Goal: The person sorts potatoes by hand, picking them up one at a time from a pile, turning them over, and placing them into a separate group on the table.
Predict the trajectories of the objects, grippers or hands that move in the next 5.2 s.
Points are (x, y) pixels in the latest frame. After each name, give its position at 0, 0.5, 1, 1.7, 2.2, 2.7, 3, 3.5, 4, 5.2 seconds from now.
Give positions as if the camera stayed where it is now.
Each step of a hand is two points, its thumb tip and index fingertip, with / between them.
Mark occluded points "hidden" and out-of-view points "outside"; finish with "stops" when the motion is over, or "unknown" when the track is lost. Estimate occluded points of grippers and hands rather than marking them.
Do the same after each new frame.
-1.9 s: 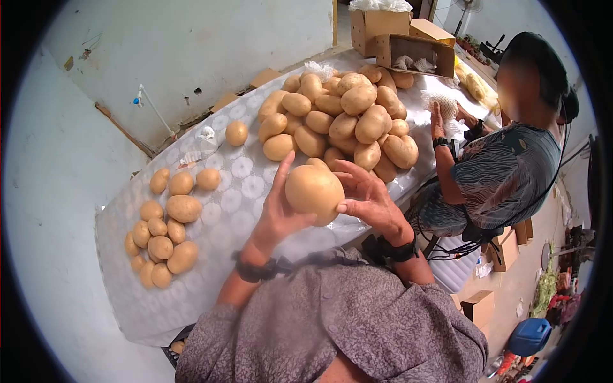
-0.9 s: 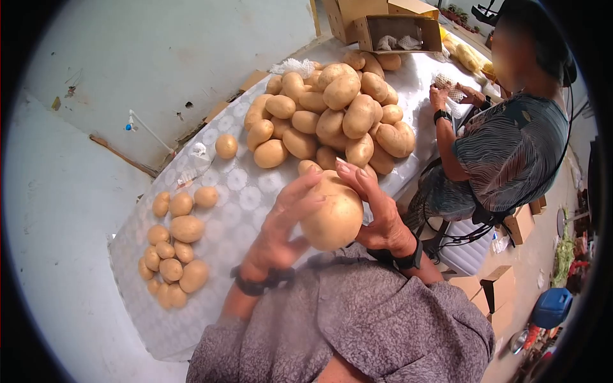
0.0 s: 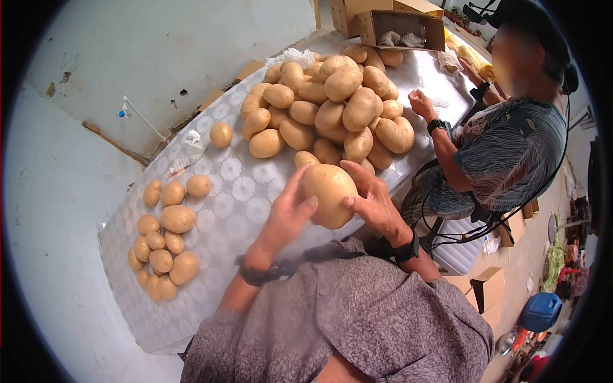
large round potato: (329, 195) (326, 196) (324, 197) (315, 198) (325, 208) (329, 215) (330, 216) (329, 200) (336, 194) (382, 87)
left hand: (316, 199)/(309, 165) (311, 190)/(308, 173) (316, 199)/(308, 171) (312, 214)/(299, 168) (323, 241)/(313, 167) (326, 244)/(320, 184) (329, 235)/(326, 204) (327, 234)/(312, 174) (326, 198)/(319, 168) (280, 199)/(280, 191)
right hand: (337, 206)/(344, 160) (350, 181)/(328, 180) (342, 194)/(336, 171) (336, 205)/(339, 169) (338, 248)/(326, 173) (338, 241)/(336, 179) (336, 228)/(343, 191) (332, 239)/(352, 157) (349, 192)/(355, 160) (384, 100)/(394, 82)

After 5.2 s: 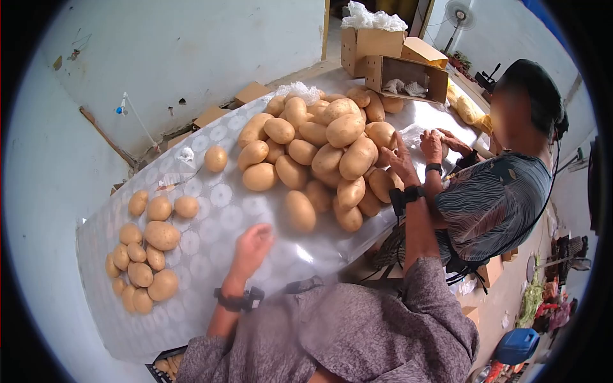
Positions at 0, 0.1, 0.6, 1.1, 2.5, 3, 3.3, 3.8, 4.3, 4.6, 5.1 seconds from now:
large oblong potato: (163, 285) (163, 285) (163, 285) (164, 284) (229, 246) (259, 249) (260, 250) (276, 257) (301, 276) (290, 282) (255, 278)
left hand: (270, 237)/(270, 228) (261, 237)/(261, 228) (180, 258)/(164, 250) (176, 294)/(164, 276) (196, 256)/(219, 232) (256, 261)/(244, 226) (250, 263)/(248, 230) (276, 276)/(261, 237) (299, 288)/(300, 284) (289, 300)/(282, 286) (250, 295)/(235, 268)
right hand: (381, 149)/(392, 132) (383, 151)/(397, 133) (312, 198)/(315, 188) (263, 260)/(264, 250) (241, 257)/(236, 239) (257, 252)/(256, 229) (266, 259)/(266, 226) (283, 278)/(270, 234) (315, 282)/(301, 286) (299, 295)/(282, 302) (264, 295)/(243, 266)

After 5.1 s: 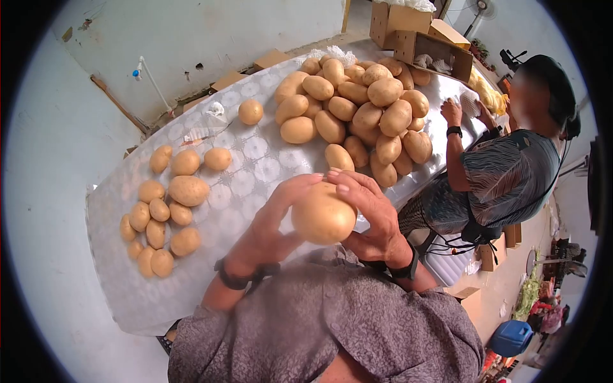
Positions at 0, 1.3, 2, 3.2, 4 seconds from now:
large oblong potato: (324, 213) (307, 199) (310, 203) (314, 200) (317, 197)
left hand: (318, 232)/(314, 197) (298, 200)/(295, 176) (305, 225)/(300, 184) (310, 219)/(305, 187) (307, 208)/(306, 171)
right hand: (335, 229)/(330, 190) (326, 195)/(314, 181) (318, 228)/(315, 185) (347, 186)/(315, 192) (332, 211)/(332, 170)

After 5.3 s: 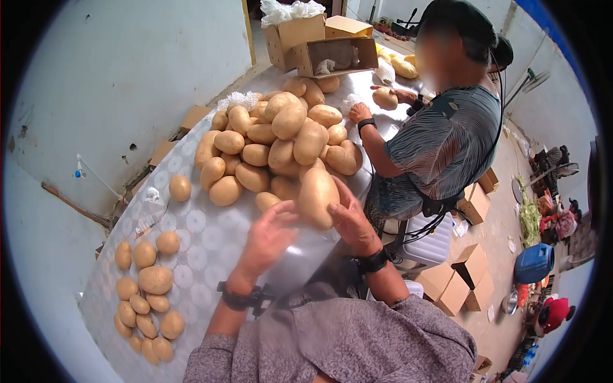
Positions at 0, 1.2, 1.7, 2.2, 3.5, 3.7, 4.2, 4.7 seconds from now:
large oblong potato: (318, 197) (353, 130) stops
speckled oval potato: (171, 325) (171, 325) (171, 325) (170, 322) (212, 264) (218, 260) (222, 260) (219, 276)
left hand: (295, 232)/(292, 205) (238, 234)/(237, 225) (179, 286)/(162, 280) (186, 321)/(164, 314) (214, 272)/(210, 254) (219, 268)/(219, 248) (231, 264)/(226, 245) (238, 282)/(214, 258)
right hand: (332, 204)/(324, 175) (349, 135)/(363, 125) (314, 154)/(320, 139) (243, 264)/(236, 251) (224, 272)/(222, 257) (235, 265)/(229, 251) (239, 267)/(229, 245) (244, 283)/(221, 247)

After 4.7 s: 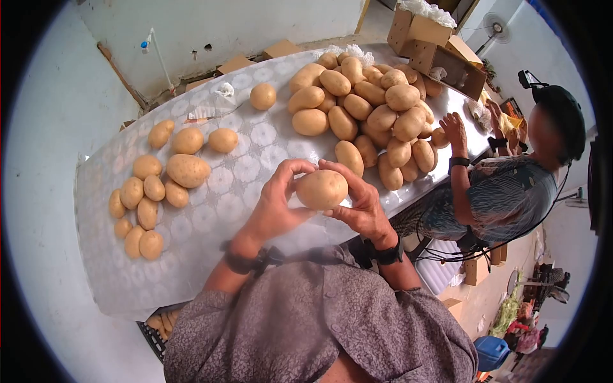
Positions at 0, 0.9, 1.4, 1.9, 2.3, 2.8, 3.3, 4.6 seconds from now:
speckled oval potato: (322, 190) (374, 209) (378, 180) (391, 188) (388, 192) (386, 178) (427, 160) (433, 136)
left hand: (318, 208)/(313, 171) (355, 216)/(362, 197) (365, 210)/(363, 152) (397, 195)/(373, 152) (390, 200)/(371, 162) (377, 200)/(370, 153) (405, 196)/(411, 158) (198, 203)/(181, 184)
right hand: (324, 212)/(325, 164) (364, 208)/(389, 168) (377, 212)/(396, 145) (399, 183)/(383, 161) (402, 179)/(377, 168) (394, 186)/(394, 160) (437, 162)/(431, 148) (361, 174)/(370, 161)

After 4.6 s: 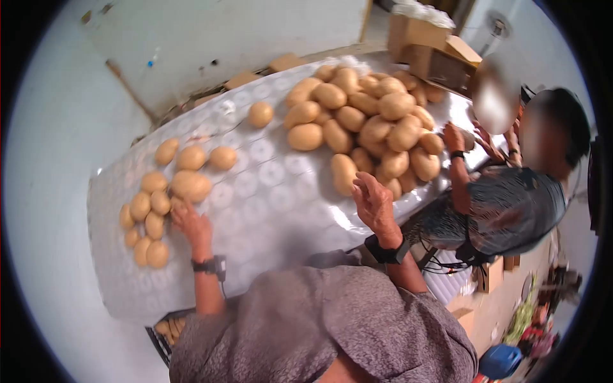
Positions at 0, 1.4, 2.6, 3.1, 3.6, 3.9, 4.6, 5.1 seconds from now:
small oval potato: (160, 202) (256, 207) (312, 228) (327, 216) (343, 209) (345, 201) (340, 197) (339, 200)
left hand: (201, 216)/(184, 199) (238, 214)/(241, 190) (310, 240)/(311, 213) (329, 225)/(316, 181) (341, 217)/(332, 187) (347, 209)/(335, 179) (335, 220)/(332, 173) (335, 202)/(330, 181)
right hand: (350, 188)/(358, 175) (257, 222)/(260, 199) (320, 239)/(308, 209) (339, 221)/(340, 184) (366, 193)/(341, 193) (366, 198)/(349, 177) (348, 218)/(357, 167) (364, 203)/(348, 180)

